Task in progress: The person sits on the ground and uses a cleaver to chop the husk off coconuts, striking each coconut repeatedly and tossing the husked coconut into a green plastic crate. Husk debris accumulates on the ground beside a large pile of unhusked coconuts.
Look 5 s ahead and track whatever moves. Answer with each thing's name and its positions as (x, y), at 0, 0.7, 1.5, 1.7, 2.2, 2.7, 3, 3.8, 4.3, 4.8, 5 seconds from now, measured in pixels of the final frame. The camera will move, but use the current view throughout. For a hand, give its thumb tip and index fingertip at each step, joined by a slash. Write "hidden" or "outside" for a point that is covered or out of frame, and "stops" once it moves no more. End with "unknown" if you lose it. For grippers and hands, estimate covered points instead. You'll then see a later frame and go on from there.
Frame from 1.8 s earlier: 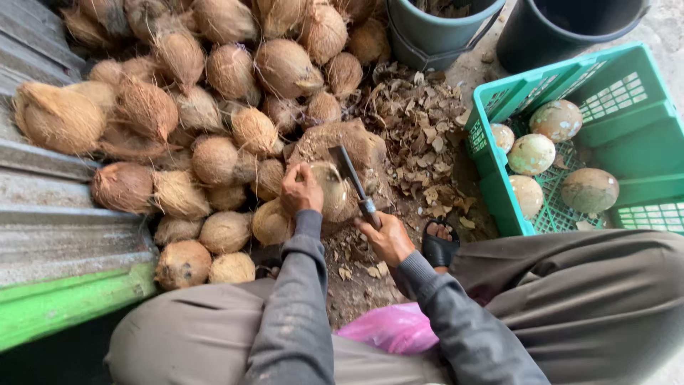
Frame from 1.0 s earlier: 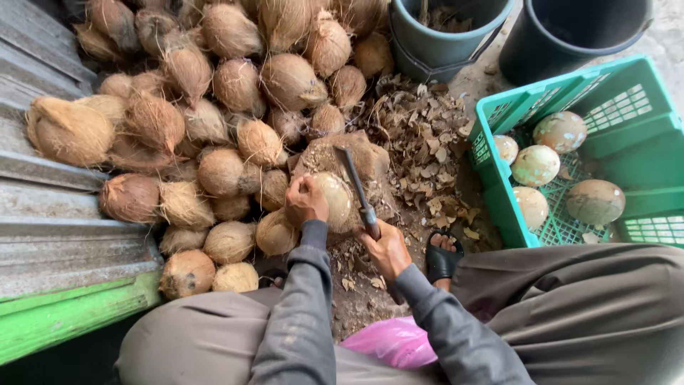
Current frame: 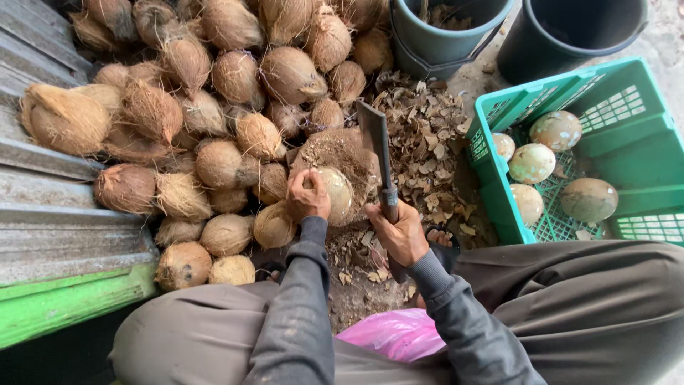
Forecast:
cleaver: (386, 180) (367, 199) (361, 200) (358, 204) (377, 188) (372, 192) (357, 201) (358, 202) (363, 200) (364, 193) (362, 188)
smooth shelled coconut: (332, 196) (333, 196) (329, 197) (325, 197) (323, 187) (327, 187) (325, 192) (324, 198) (317, 197) (317, 191) (308, 199)
left hand: (311, 169)/(311, 174) (313, 171)/(313, 175) (309, 172)/(308, 175) (308, 171)/(299, 182) (318, 167)/(309, 165) (313, 164)/(311, 166) (314, 168)/(306, 167) (316, 175)/(306, 170) (324, 186)/(288, 177) (339, 198)/(285, 154) (319, 196)/(267, 168)
right hand: (369, 211)/(377, 222) (360, 219)/(367, 228) (360, 230)/(376, 241) (355, 231)/(370, 241) (365, 218)/(375, 229) (358, 221)/(366, 232) (350, 226)/(362, 239) (357, 229)/(370, 238) (360, 231)/(376, 238) (357, 221)/(371, 232) (353, 217)/(367, 228)

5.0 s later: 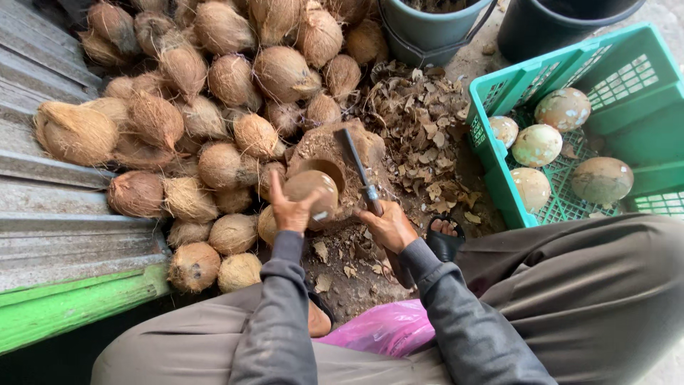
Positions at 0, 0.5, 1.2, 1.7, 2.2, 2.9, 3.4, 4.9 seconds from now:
cleaver: (364, 182) (349, 189) (375, 187) (362, 203) (349, 220) (378, 189) (393, 163) (390, 179)
smooth shelled coconut: (311, 196) (269, 189) (557, 169) (532, 151) stops
hairy brown coconut: (219, 167) (219, 167) (219, 167) (219, 167) (219, 167) (203, 174) (326, 179) (328, 187)
coconut shell half: (320, 174) (320, 174) (320, 174) (320, 174) (322, 179) (361, 98) stops
left hand: (323, 192)/(272, 167) (232, 189)/(249, 167) (561, 207)/(583, 145) (425, 147)/(415, 129) (248, 197)/(231, 148) (254, 187)/(210, 157) (351, 182)/(317, 151) (329, 165)/(317, 169)
right hand: (357, 211)/(371, 222) (352, 215)/(362, 220) (362, 209)/(374, 219) (374, 191)/(379, 198) (363, 246)/(378, 250) (379, 215)/(391, 223) (383, 192)/(387, 187) (374, 206)/(380, 217)

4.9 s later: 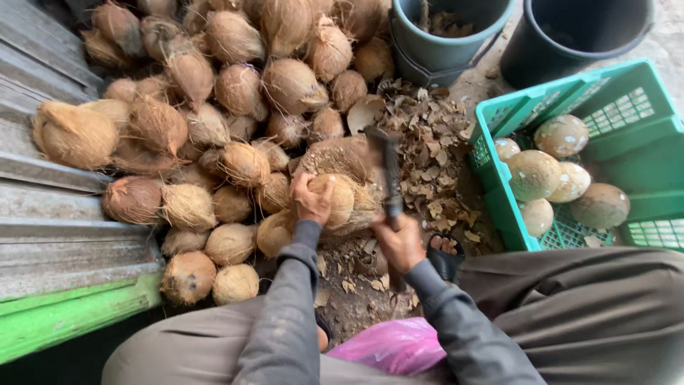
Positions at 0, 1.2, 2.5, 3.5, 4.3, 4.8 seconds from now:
cleaver: (391, 195) (374, 191) (393, 197) (415, 165) (397, 169) (421, 171)
hairy brown coconut: (331, 201) (318, 193) (313, 183) (323, 193) (329, 193) (329, 195)
left hand: (329, 178)/(316, 181) (291, 171)/(297, 174) (334, 175)/(305, 153) (326, 177)/(286, 195) (314, 170)/(313, 180) (318, 171)/(312, 177)
right hand: (375, 221)/(380, 232) (368, 225)/(371, 231) (375, 224)/(383, 232) (404, 191)/(411, 190) (385, 214)/(390, 217) (390, 215)/(393, 225)

